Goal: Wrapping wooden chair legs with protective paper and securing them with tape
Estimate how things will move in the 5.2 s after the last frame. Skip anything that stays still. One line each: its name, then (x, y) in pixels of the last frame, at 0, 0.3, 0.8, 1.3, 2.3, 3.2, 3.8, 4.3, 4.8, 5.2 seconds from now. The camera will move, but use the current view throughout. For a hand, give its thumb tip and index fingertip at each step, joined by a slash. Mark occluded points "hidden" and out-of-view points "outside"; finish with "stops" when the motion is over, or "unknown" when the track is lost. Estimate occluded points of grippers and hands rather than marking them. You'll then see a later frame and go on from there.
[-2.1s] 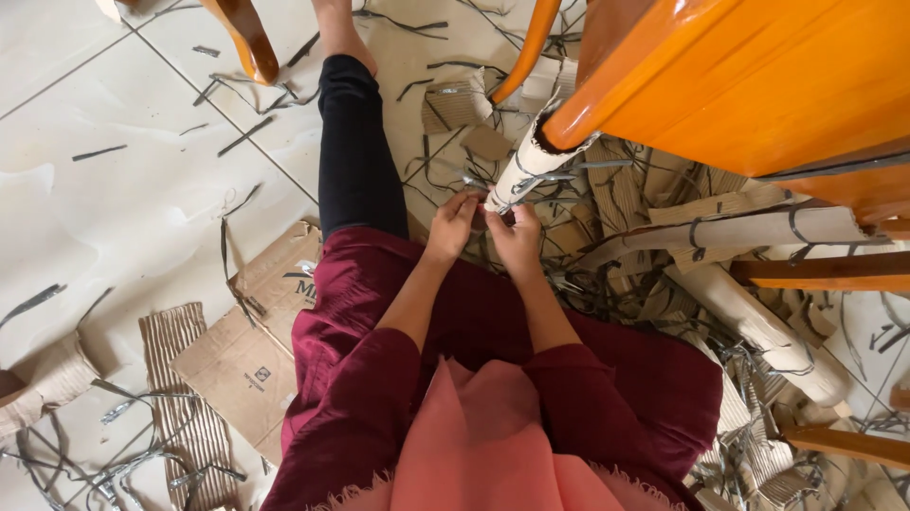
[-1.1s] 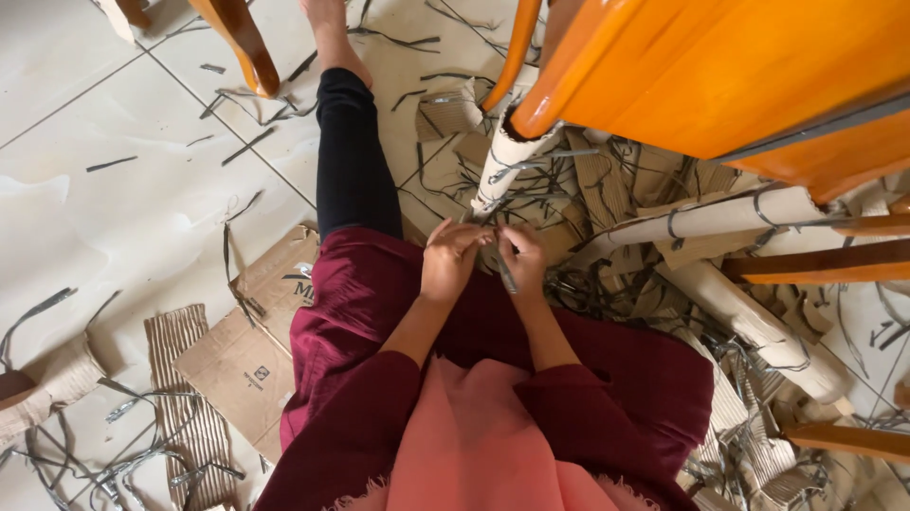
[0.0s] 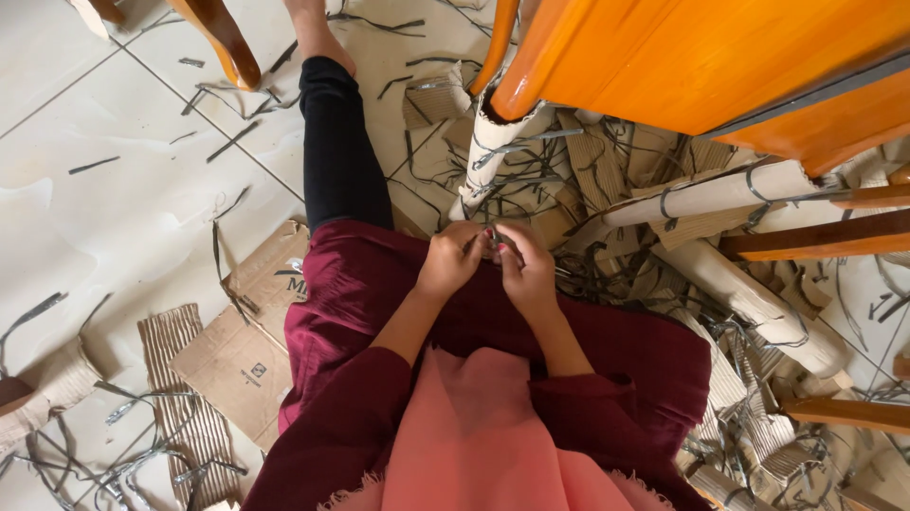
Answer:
grey plastic tie string: (492, 237) (481, 234) (472, 219) (468, 209) (478, 220) (471, 206) (474, 205) (485, 211) stops
left hand: (489, 231)/(491, 231) (474, 221)/(478, 229) (448, 210)/(466, 213) (455, 206)/(464, 210) (473, 222)/(481, 228) (426, 211)/(429, 216) (430, 243)/(430, 242) (484, 218)/(482, 207) (478, 213)/(479, 201) (486, 211)/(481, 204)
right hand: (505, 239)/(499, 220) (489, 240)/(490, 235) (502, 231)/(487, 224) (506, 226)/(478, 212) (493, 243)/(488, 234) (536, 195)/(526, 190) (515, 189)/(519, 192) (518, 226)/(522, 218) (472, 255)/(477, 261) (498, 231)/(500, 215)

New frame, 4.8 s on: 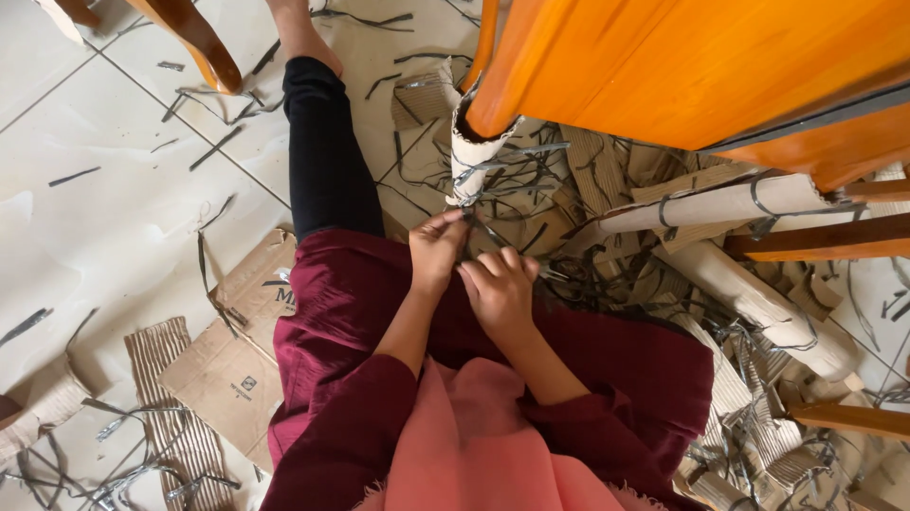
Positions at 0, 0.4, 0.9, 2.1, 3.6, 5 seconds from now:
grey plastic tie string: (473, 220) (469, 222) (468, 217) (467, 217) (463, 215) (466, 199)
left hand: (467, 220)/(469, 208) (476, 218)/(471, 210) (473, 223)/(469, 213) (467, 224)/(471, 219) (442, 213)/(447, 209) (483, 306)/(485, 303)
right hand: (460, 266)/(466, 272) (488, 238)/(491, 222) (469, 221)/(476, 211) (471, 220)/(475, 217) (492, 216)/(494, 216) (490, 265)/(490, 257)

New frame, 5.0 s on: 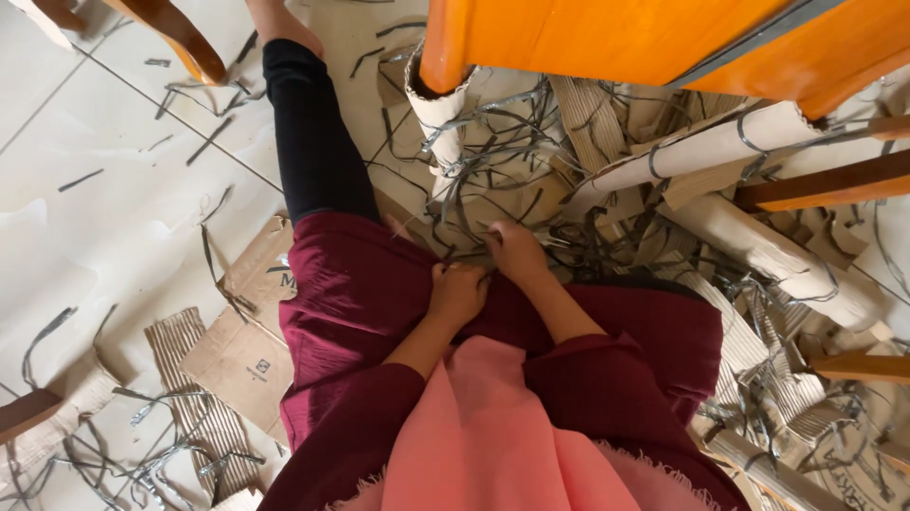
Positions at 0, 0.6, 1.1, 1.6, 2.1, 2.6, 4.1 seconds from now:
wide grey plastic strip: (464, 234) (484, 239) (506, 213) (491, 216) (514, 210) (517, 209) (542, 208)
left hand: (483, 280)/(486, 277) (493, 277)/(491, 255) (479, 245)/(486, 236) (505, 230)/(505, 227) (518, 239)/(512, 220) (527, 248)/(516, 227) (553, 239)/(535, 218)
right hand: (489, 238)/(489, 230) (501, 237)/(503, 241) (526, 230)/(522, 223) (512, 256)/(511, 252) (524, 251)/(524, 242) (521, 245)/(526, 237) (546, 239)/(544, 235)

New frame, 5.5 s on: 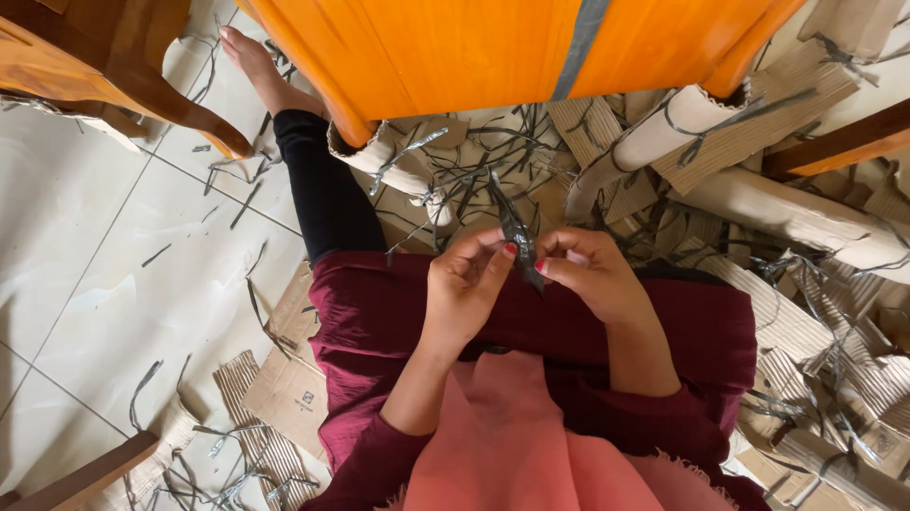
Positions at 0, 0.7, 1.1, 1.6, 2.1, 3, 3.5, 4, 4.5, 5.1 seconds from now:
wide grey plastic strip: (519, 238) (525, 242) (528, 235) (526, 234) (528, 227) (530, 243) (536, 248) (536, 246) (540, 254) (533, 243)
left hand: (511, 246)/(515, 230) (515, 250)/(514, 222) (511, 252)/(515, 248) (517, 251)/(516, 237) (523, 254)/(521, 242) (517, 243)/(524, 242) (527, 253)/(535, 240) (536, 261)/(533, 227) (528, 244)/(528, 231) (512, 239)/(507, 235)
right hand: (532, 266)/(533, 268) (536, 263)/(539, 255) (538, 260)/(543, 249) (535, 260)/(539, 237) (530, 257)/(533, 247) (537, 256)/(531, 241) (535, 245)/(547, 232) (539, 249)/(549, 248) (549, 248)/(550, 245) (538, 260)/(547, 230)

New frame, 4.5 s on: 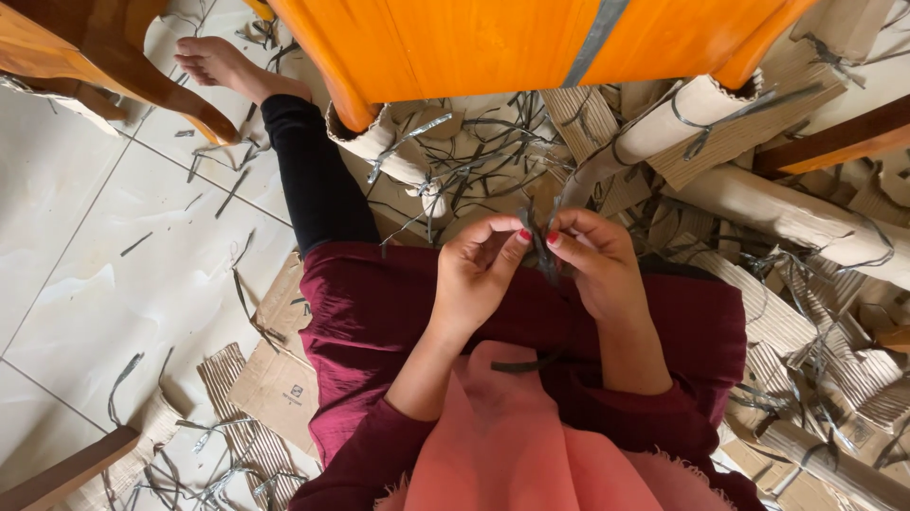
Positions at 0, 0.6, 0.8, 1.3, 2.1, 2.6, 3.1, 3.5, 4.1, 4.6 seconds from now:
wide grey plastic strip: (539, 243) (532, 231) (530, 240) (527, 226) (532, 226) (534, 224) (550, 227) (569, 203) (509, 269) (479, 263)
narrow grey plastic strip: hidden hidden hidden hidden hidden hidden (504, 260) (476, 259) (452, 230) hidden
left hand: (527, 233)/(527, 220) (511, 227)/(507, 222) (506, 224)/(516, 223) (518, 237)/(509, 197) (523, 243)/(502, 195) (526, 252)/(501, 210) (493, 243)/(502, 246) (474, 286)/(482, 278) (465, 249)/(466, 240) (477, 269)/(477, 249)
right hand: (548, 237)/(549, 234) (536, 248)/(546, 219) (545, 253)/(549, 220) (544, 261)/(550, 224) (544, 251)/(561, 230) (539, 251)/(555, 225) (553, 223)/(569, 205) (580, 228)/(594, 217) (560, 279)/(542, 289) (512, 281)/(490, 265)

